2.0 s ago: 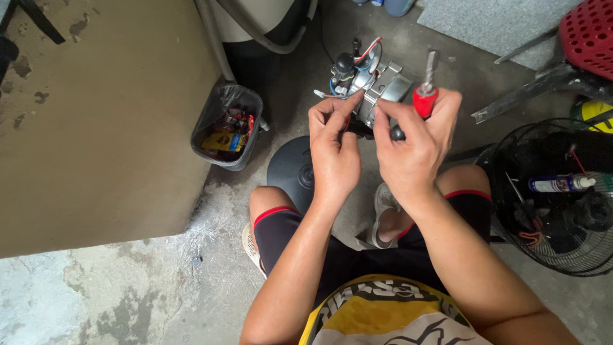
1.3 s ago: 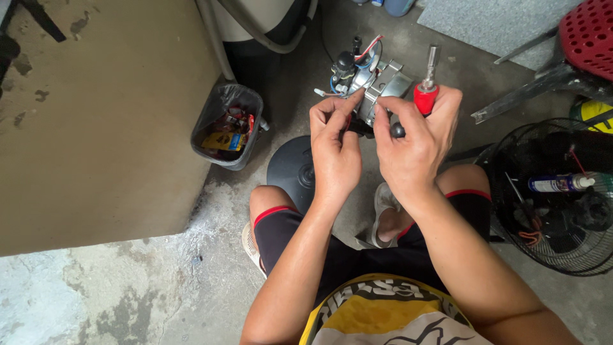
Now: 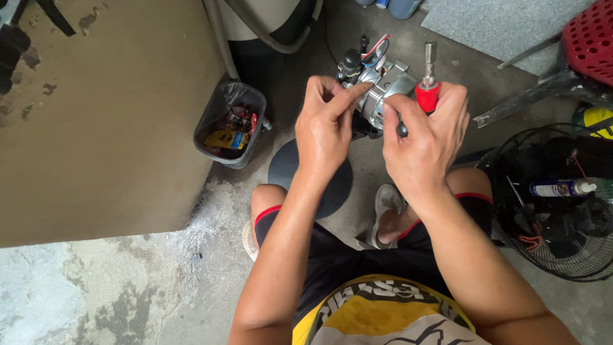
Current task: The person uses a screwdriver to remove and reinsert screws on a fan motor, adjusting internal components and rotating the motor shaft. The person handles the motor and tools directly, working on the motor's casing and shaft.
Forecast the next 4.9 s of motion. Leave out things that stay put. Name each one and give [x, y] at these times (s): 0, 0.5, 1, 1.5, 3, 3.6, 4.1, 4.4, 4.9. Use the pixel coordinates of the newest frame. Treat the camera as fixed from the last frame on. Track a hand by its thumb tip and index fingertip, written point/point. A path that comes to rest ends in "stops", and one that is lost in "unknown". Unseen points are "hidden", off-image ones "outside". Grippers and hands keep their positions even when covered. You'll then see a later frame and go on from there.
red and black T-handle screwdriver: [427, 96] [427, 94] [438, 95] [443, 101] [504, 152] [535, 159] [532, 170] [538, 180] [550, 196]
silver fan motor with shaft: [385, 91] [384, 94] [378, 103] [372, 98] stops
small silver screw: hidden hidden [386, 117] [393, 122] [483, 171] [491, 173] [498, 180] [498, 187] [501, 198]
left hand: [357, 100]/[366, 84] [354, 101]/[362, 85] [335, 111]/[343, 91] [338, 125]/[338, 109] [469, 178]/[488, 164] [485, 177]/[486, 164] [494, 186]/[505, 176] [493, 188]/[495, 174] [497, 201]/[500, 189]
right hand: [387, 110]/[391, 103] [388, 111]/[391, 103] [390, 119]/[398, 116] [397, 132]/[403, 122] [486, 175]/[487, 163] [490, 175]/[495, 170] [492, 183]/[499, 182] [492, 192]/[500, 186] [505, 199]/[511, 199]

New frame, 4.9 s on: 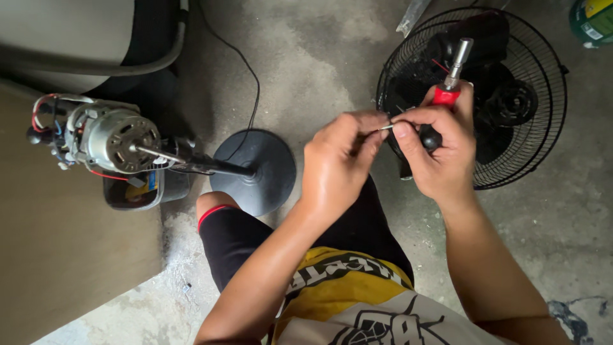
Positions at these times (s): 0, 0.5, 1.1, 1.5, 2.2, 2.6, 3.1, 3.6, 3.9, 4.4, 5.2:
red and black T-handle screwdriver: [445, 96] [451, 101] [457, 104] [442, 107] [439, 110] [535, 108] [583, 145] [467, 115] [290, 173] [192, 171] [174, 171]
silver fan motor with shaft: [113, 138] [113, 138] [113, 138] [113, 138] [113, 138] [113, 138] [113, 138] [113, 138] [113, 138] [120, 133] [135, 118]
small silver screw: [386, 127] [395, 131] [398, 133] [389, 133] [396, 135] hidden hidden hidden hidden hidden hidden
left hand: [381, 134]/[376, 120] [386, 136]/[378, 125] [389, 138]/[383, 115] [383, 137]/[372, 128] [387, 134]/[374, 123] [402, 116]/[406, 95] [394, 109]/[401, 101] [346, 135]/[332, 138] [188, 194]/[144, 192] [42, 155]/[67, 116] [126, 131]/[109, 105]
right hand: [395, 125]/[403, 121] [394, 133]/[404, 127] [397, 133]/[405, 128] [389, 135]/[401, 129] [414, 129]/[405, 129] [471, 122]/[488, 105] [519, 150]/[534, 141] [436, 131]/[467, 98] [297, 187]/[274, 152] [193, 173]/[180, 163] [181, 166]/[177, 170]

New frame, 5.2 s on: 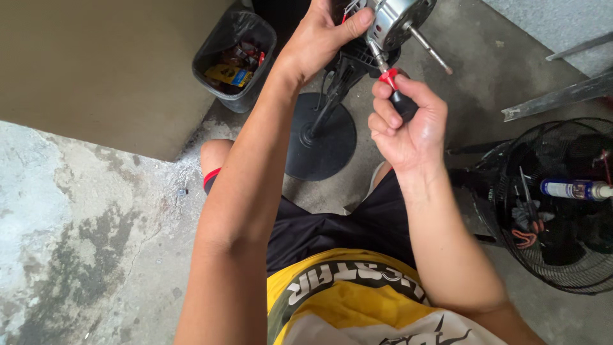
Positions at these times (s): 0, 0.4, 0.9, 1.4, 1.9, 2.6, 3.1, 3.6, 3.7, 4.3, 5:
red and black T-handle screwdriver: [391, 79] [395, 80] [393, 83] [394, 87] [388, 92] [403, 125] [457, 2] [432, 121] [409, 108] [402, 78] [404, 85]
left hand: [367, 17]/outside [369, 19]/outside [366, 19]/outside [374, 19]/outside [373, 27]/outside [362, 79]/[351, 75] [369, 57]/[377, 51] [331, 62]/[317, 42] [338, 46]/outside [344, 67]/[356, 33] [343, 66]/[356, 36]
right hand: [404, 80]/[395, 80] [404, 78]/[398, 77] [383, 86]/[397, 74] [394, 90]/[399, 72] [396, 87]/[390, 68] [385, 138]/[416, 93] [429, 21]/[448, 1] [454, 123]/[446, 95] [426, 107]/[410, 102] [419, 72]/[401, 72] [420, 78]/[402, 82]

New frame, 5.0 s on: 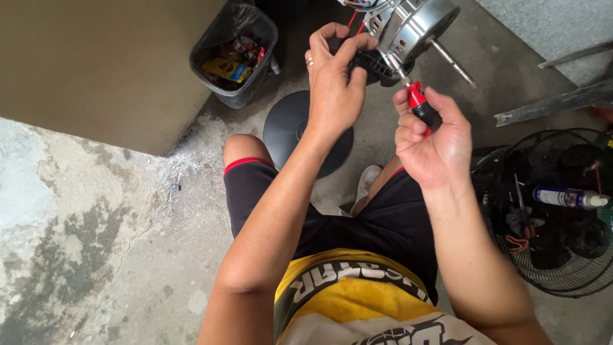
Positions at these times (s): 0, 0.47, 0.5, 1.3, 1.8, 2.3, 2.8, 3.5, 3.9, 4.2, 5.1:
left hand: [354, 72]/[370, 43] [350, 73]/[367, 41] [350, 73]/[367, 41] [354, 78]/[368, 38] [350, 85]/[367, 41] [350, 82]/[369, 44] [348, 85]/[368, 47] stops
right hand: [432, 89]/[414, 91] [428, 86]/[412, 84] [424, 88]/[410, 84] [437, 95]/[412, 88] [437, 84]/[410, 78] [398, 118]/[417, 94] [436, 95]/[414, 91] [426, 111]/[408, 100] [438, 92]/[416, 91] [432, 88]/[413, 86] [433, 94]/[411, 92]

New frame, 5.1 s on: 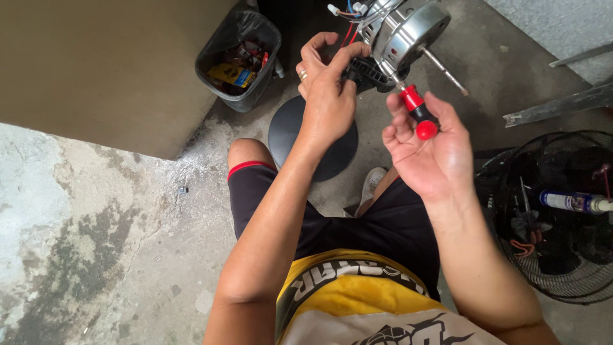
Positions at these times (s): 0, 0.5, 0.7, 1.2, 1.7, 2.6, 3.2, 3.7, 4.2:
red and black T-handle screwdriver: [412, 99] [408, 104] [405, 109] [411, 95] [403, 103] [442, 65] [480, 27] [442, 154] [420, 96]
silver fan motor with shaft: [405, 31] [405, 30] [404, 29] [404, 31] [404, 32] [387, 27] [399, 32] [412, 38] [421, 33]
small silver screw: hidden hidden hidden hidden hidden [373, 58] [378, 61] [396, 68] [403, 62]
left hand: [346, 87]/[365, 50] [347, 85]/[364, 49] [347, 85]/[363, 49] [348, 86]/[365, 49] [345, 85]/[363, 51] [375, 66]/[360, 48] [361, 68]/[366, 44] [366, 79]/[383, 55] [373, 77]/[388, 47]
right hand: [432, 95]/[410, 94] [398, 121]/[393, 110] [409, 122]/[412, 109] [428, 93]/[424, 83] [403, 126]/[388, 115] [385, 39]/[413, 13] [443, 23]/[454, 2] [406, 143]/[409, 137] [406, 68]/[403, 72]

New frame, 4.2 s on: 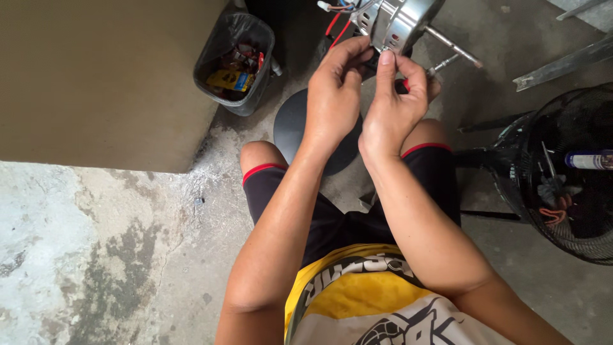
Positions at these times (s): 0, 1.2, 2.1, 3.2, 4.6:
red and black T-handle screwdriver: [407, 84] [372, 99] stops
right hand: [387, 57]/[386, 61] [389, 67]/[391, 54] [392, 57]/[389, 53] [390, 54]/[388, 49] [382, 69]/[390, 55]

